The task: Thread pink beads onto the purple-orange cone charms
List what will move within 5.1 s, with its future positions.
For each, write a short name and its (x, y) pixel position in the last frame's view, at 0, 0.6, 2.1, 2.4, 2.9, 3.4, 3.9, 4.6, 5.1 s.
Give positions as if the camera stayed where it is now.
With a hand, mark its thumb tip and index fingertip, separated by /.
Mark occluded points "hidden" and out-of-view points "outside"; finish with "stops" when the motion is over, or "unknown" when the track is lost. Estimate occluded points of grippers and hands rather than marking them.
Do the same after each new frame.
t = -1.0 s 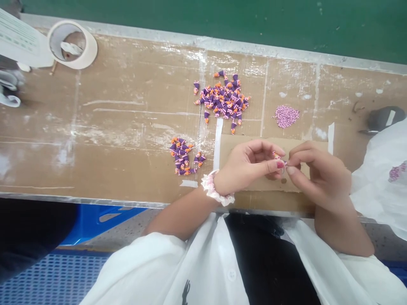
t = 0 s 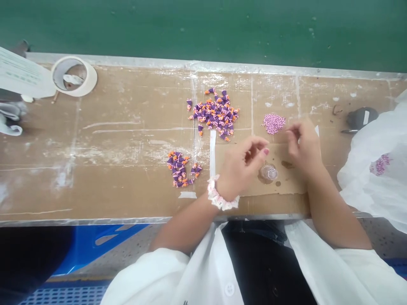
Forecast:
purple-orange cone charm: hidden hidden hidden hidden hidden hidden hidden (282, 172) (288, 181)
small pink bead: hidden (280, 165) (283, 175) (287, 180) (279, 173) (277, 175) (280, 173) (295, 178) (294, 181)
left hand: (266, 150)/(266, 147) (287, 169)/(278, 170) (284, 177)/(281, 182) (288, 183)/(286, 188) (197, 174)/(201, 174) (191, 176)/(200, 173) (194, 169)/(200, 172) (281, 166)/(272, 164) (290, 177)/(280, 173)
right hand: (288, 133)/(287, 136) (281, 167)/(282, 166) (281, 178)/(287, 178) (285, 182)/(290, 184) (287, 175)/(288, 179) (282, 173)/(289, 180) (285, 173)/(288, 178) (294, 179)/(303, 184) (294, 181)/(300, 188)

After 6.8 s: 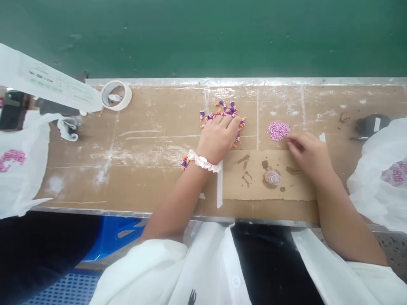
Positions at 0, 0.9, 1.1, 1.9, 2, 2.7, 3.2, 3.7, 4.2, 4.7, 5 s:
small pink bead: hidden (291, 162) (289, 171) (289, 175) (289, 175) (289, 176) (284, 174) (292, 177) (290, 173) hidden hidden
left hand: (233, 128)/(235, 125) (288, 166)/(288, 169) (289, 170)/(287, 176) (288, 177)/(286, 181) (288, 178)/(287, 181) (295, 179)/(281, 183) (286, 175)/(284, 183) (291, 180)/(291, 186) (285, 178)/(282, 180) (225, 161)/(227, 169) (212, 158)/(215, 165)
right hand: (291, 144)/(285, 142) (293, 160)/(294, 164) (291, 169)/(291, 174) (288, 174)/(291, 178) (288, 174)/(292, 178) (288, 176)/(290, 179) (287, 177)/(287, 179) (293, 180)/(307, 183) (294, 178)/(306, 176) (287, 179)/(284, 177) (284, 180)/(278, 177)

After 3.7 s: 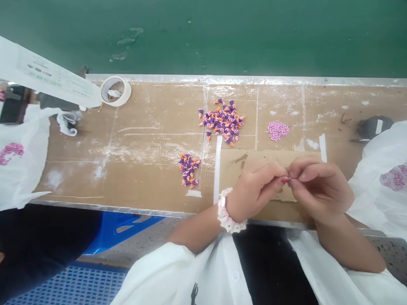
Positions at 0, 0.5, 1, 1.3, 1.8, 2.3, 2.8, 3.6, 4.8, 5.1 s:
purple-orange cone charm: hidden hidden hidden hidden hidden hidden (259, 168) (282, 179) (235, 134) hidden
left hand: (288, 182)/(287, 188) (282, 179)/(279, 181) (222, 160)/(223, 168) (208, 157)/(212, 164) (181, 175)/(182, 176) (200, 166)/(201, 170) (267, 171)/(254, 174) (285, 174)/(278, 176) (243, 137)/(235, 131) (237, 137)/(225, 124)
right hand: (290, 182)/(303, 185) (291, 180)/(303, 178) (284, 180)/(281, 178) (281, 181)/(275, 178) (284, 185)/(293, 189) (284, 185)/(290, 190) (288, 182)/(300, 189) (290, 185)/(303, 196) (294, 149)/(291, 145) (290, 140)/(284, 138)

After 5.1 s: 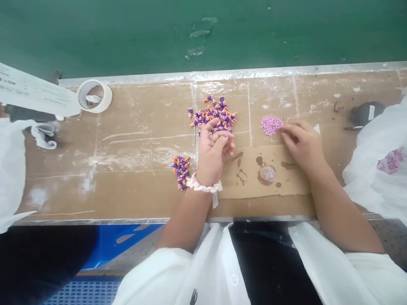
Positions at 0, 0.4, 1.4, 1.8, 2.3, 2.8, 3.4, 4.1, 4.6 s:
small pink bead: hidden hidden hidden (286, 137) (273, 159) (273, 164) (276, 168) stops
left hand: (230, 135)/(217, 122) (232, 139)/(222, 130) (248, 144)/(242, 136) (268, 156)/(269, 154) (269, 165)/(273, 168) (274, 164)/(268, 169) (276, 169)/(273, 171) (274, 169)/(271, 172) (269, 171)/(267, 174)
right hand: (285, 134)/(279, 132) (289, 133)/(285, 135) (286, 126)/(283, 127) (287, 139)/(289, 134) (276, 165)/(275, 158) (276, 168)/(280, 166) (279, 168)/(286, 171) (278, 170)/(284, 171) (276, 172)/(280, 174)

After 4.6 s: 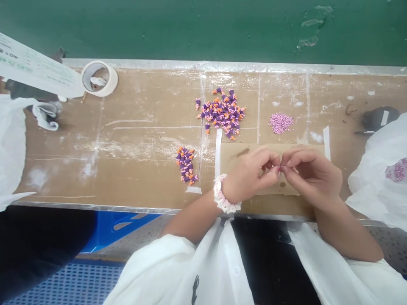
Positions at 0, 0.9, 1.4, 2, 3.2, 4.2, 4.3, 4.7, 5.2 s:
purple-orange cone charm: hidden hidden hidden (205, 134) (282, 168) (283, 167) (283, 167) (277, 152) hidden
small pink bead: (282, 168) (296, 166) hidden hidden hidden hidden hidden hidden hidden
left hand: (276, 169)/(274, 172) (227, 155)/(227, 155) (190, 153)/(189, 160) (203, 140)/(204, 144) (288, 161)/(278, 163) (290, 161)/(279, 165) (292, 162)/(280, 167) (278, 145)/(271, 150) (253, 132)/(245, 120)
right hand: (284, 171)/(289, 173) (296, 166)/(304, 165) (292, 172)/(292, 169) (284, 177)/(283, 177) (289, 174)/(297, 183) (287, 172)/(290, 175) (287, 171)/(289, 176) (289, 156)/(293, 151) (294, 132)/(291, 134)

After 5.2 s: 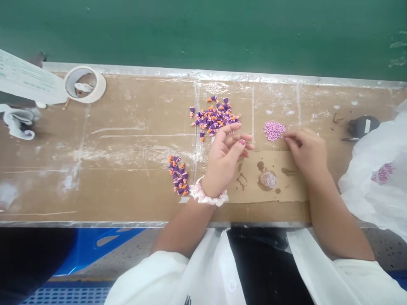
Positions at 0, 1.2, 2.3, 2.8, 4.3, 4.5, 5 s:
purple-orange cone charm: hidden hidden hidden hidden hidden (220, 148) (275, 167)
small pink bead: hidden (283, 176) (283, 175) (290, 170) hidden hidden hidden
left hand: (248, 141)/(240, 129) (287, 176)/(278, 179) (280, 176)/(280, 181) (269, 163)/(272, 162) (180, 155)/(182, 164) (220, 152)/(216, 160) (283, 167)/(272, 170)
right hand: (288, 139)/(285, 140) (284, 179)/(290, 177) (285, 177)/(292, 174) (291, 173)/(302, 170) (282, 184)/(286, 190) (283, 184)/(286, 191) (290, 174)/(305, 178)

